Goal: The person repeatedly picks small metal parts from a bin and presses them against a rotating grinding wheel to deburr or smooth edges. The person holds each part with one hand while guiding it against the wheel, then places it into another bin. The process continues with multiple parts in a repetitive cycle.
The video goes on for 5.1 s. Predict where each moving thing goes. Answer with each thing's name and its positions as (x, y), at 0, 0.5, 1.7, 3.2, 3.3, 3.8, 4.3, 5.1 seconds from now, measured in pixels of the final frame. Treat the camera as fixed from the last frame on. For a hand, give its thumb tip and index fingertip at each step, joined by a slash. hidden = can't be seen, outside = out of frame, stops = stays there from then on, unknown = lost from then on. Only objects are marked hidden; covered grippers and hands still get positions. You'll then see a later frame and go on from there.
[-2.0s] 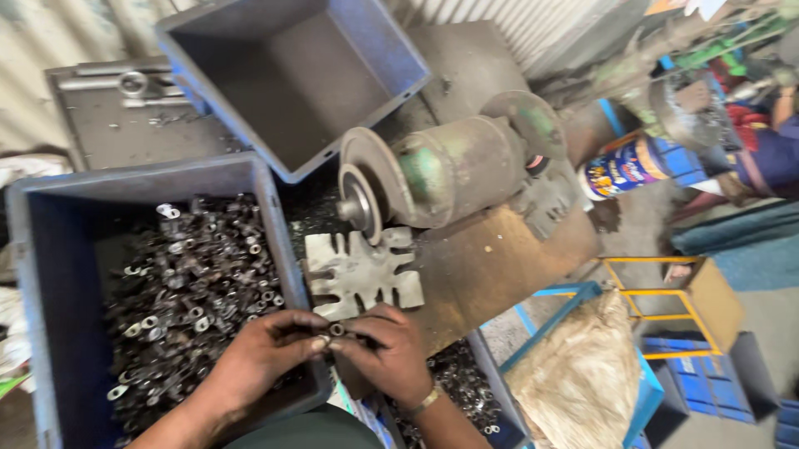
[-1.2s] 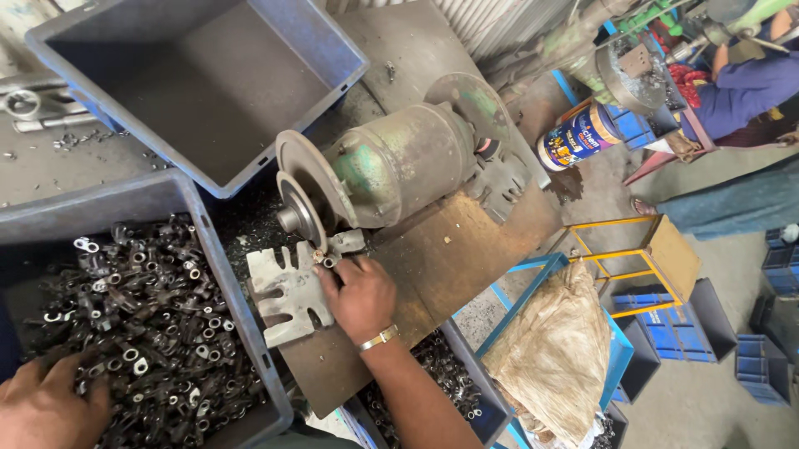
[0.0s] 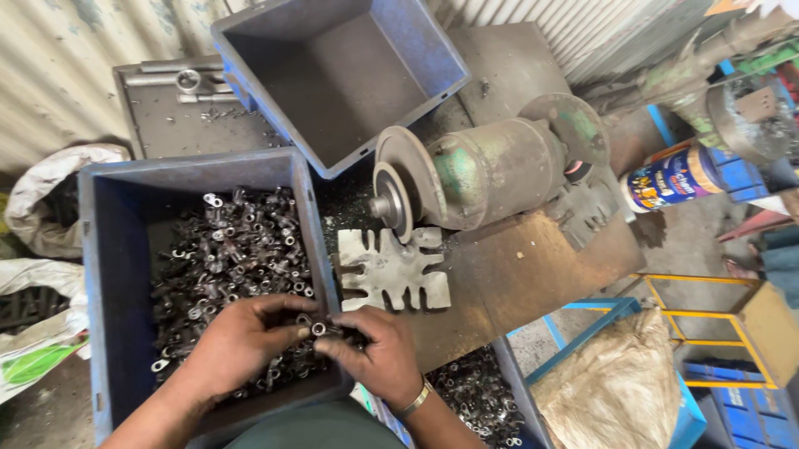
small dark metal part with ring end: (320, 329) (406, 265) (445, 340) hidden hidden hidden hidden hidden
small dark metal part with ring end: hidden hidden hidden hidden hidden (357, 346) (408, 261) (401, 250)
left hand: (295, 335)/(299, 318) (283, 343)/(279, 313) (262, 338)/(272, 318) (288, 346)/(285, 310) (285, 351)/(283, 322) (340, 337)/(344, 348) (260, 351)/(247, 320) (175, 339)/(187, 309)
right hand: (318, 351)/(334, 325) (398, 272)/(416, 277) (444, 342)/(458, 327) (394, 255)/(411, 254) (390, 259)/(408, 260) (359, 361)/(372, 343) (399, 267)/(418, 269) (394, 262)/(409, 263)

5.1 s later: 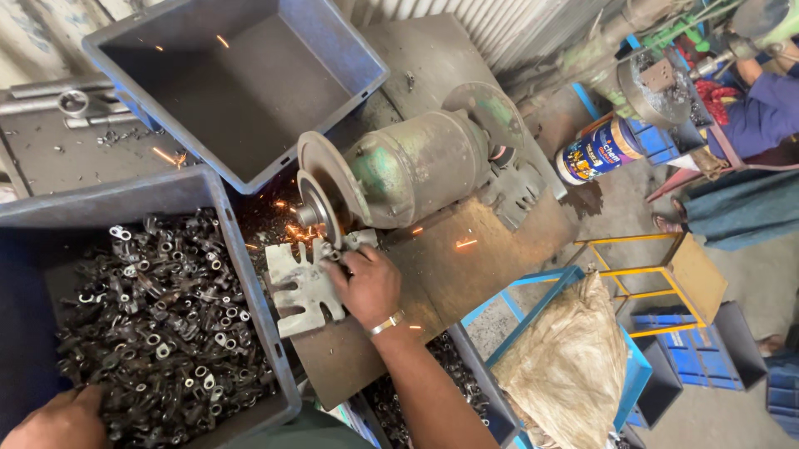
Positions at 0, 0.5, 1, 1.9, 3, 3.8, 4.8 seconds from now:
small dark metal part with ring end: hidden hidden hidden hidden hidden (274, 349) (338, 251)
right hand: (329, 269)/(345, 268) (407, 315)/(397, 313) (287, 373)/(302, 347) (327, 263)/(347, 266) (314, 260)/(335, 266) (267, 373)/(276, 343) (333, 260)/(349, 257)

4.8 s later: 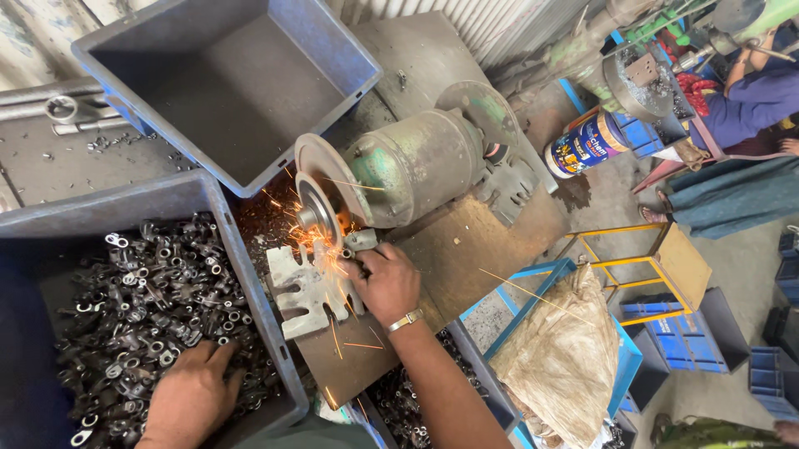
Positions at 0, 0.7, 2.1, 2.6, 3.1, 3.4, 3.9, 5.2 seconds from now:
small dark metal part with ring end: (347, 254) (414, 355) hidden hidden hidden hidden hidden hidden
small dark metal part with ring end: hidden hidden (365, 257) (350, 259) (341, 273) (359, 321) hidden hidden
left hand: (246, 371)/(240, 340) (241, 364)/(239, 340) (266, 396)/(259, 378) (254, 395)/(253, 368) (188, 311)/(187, 296) (227, 316)/(220, 289) (262, 331)/(254, 308) (381, 307)/(383, 286)
right hand: (343, 264)/(358, 260) (417, 358)/(427, 339) (351, 266)/(370, 272) (343, 266)/(364, 267) (333, 279)/(346, 276) (350, 321)/(349, 306) (328, 317)/(350, 307) (393, 259)/(372, 261)

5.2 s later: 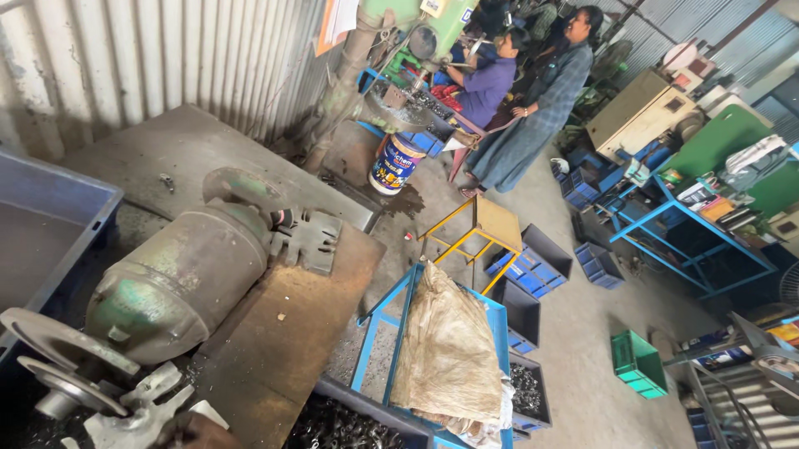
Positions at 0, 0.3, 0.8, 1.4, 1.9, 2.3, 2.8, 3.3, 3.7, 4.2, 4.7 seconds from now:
small dark metal part with ring end: hidden hidden (142, 417) (127, 410) outside hidden hidden hidden hidden hidden hidden
small dark metal part with ring end: hidden hidden hidden hidden hidden outside (139, 419) (140, 405) (137, 435) hidden hidden
left hand: (212, 435)/(210, 409) outside outside outside outside outside outside outside outside unknown
right hand: (173, 389)/(152, 405) outside (128, 436)/(157, 420) (114, 428)/(143, 409) (185, 437)/(176, 431) outside (130, 437)/(157, 423) (134, 424)/(160, 402) (149, 447)/(160, 428) outside/(273, 433) outside

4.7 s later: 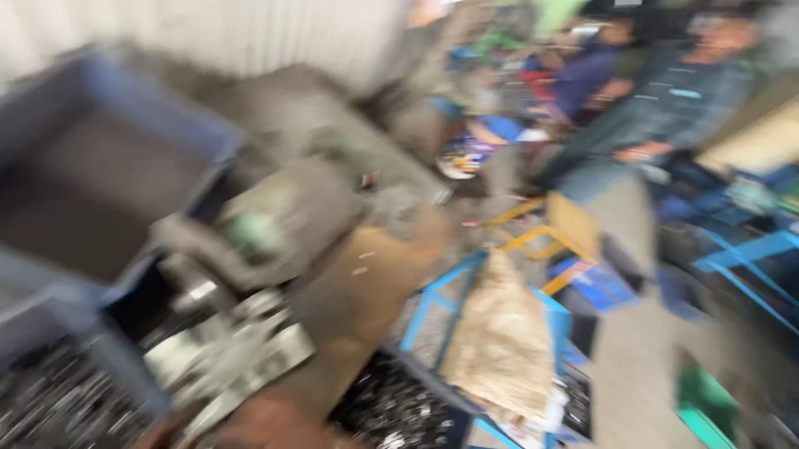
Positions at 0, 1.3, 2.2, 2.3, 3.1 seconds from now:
right hand: (242, 442)/(251, 421) (231, 361)/(244, 350) (223, 431)/(226, 424) outside/(208, 443) (232, 347)/(259, 339)

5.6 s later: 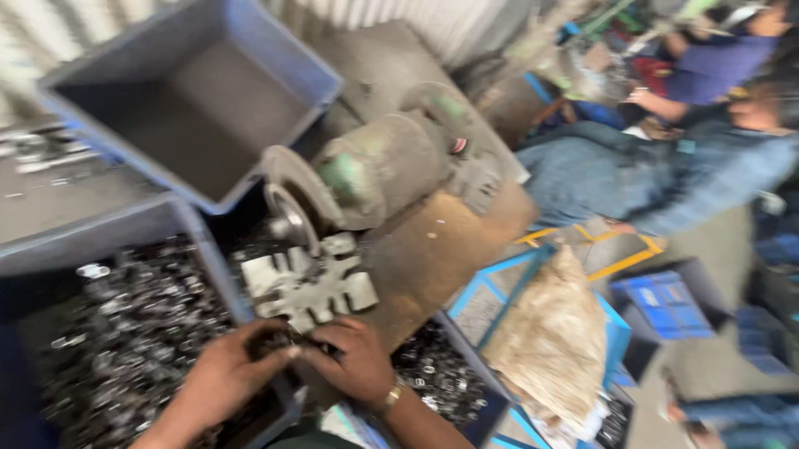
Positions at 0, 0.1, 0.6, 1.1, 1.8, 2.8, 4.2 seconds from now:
small dark metal part with ring end: (300, 340) hidden hidden hidden (323, 260) hidden hidden
small dark metal part with ring end: hidden hidden hidden hidden hidden (260, 357) (318, 275)
left hand: (292, 342)/(286, 323) (289, 332)/(273, 303) unknown
right hand: (297, 356)/(304, 341) (319, 331)/(331, 322) unknown

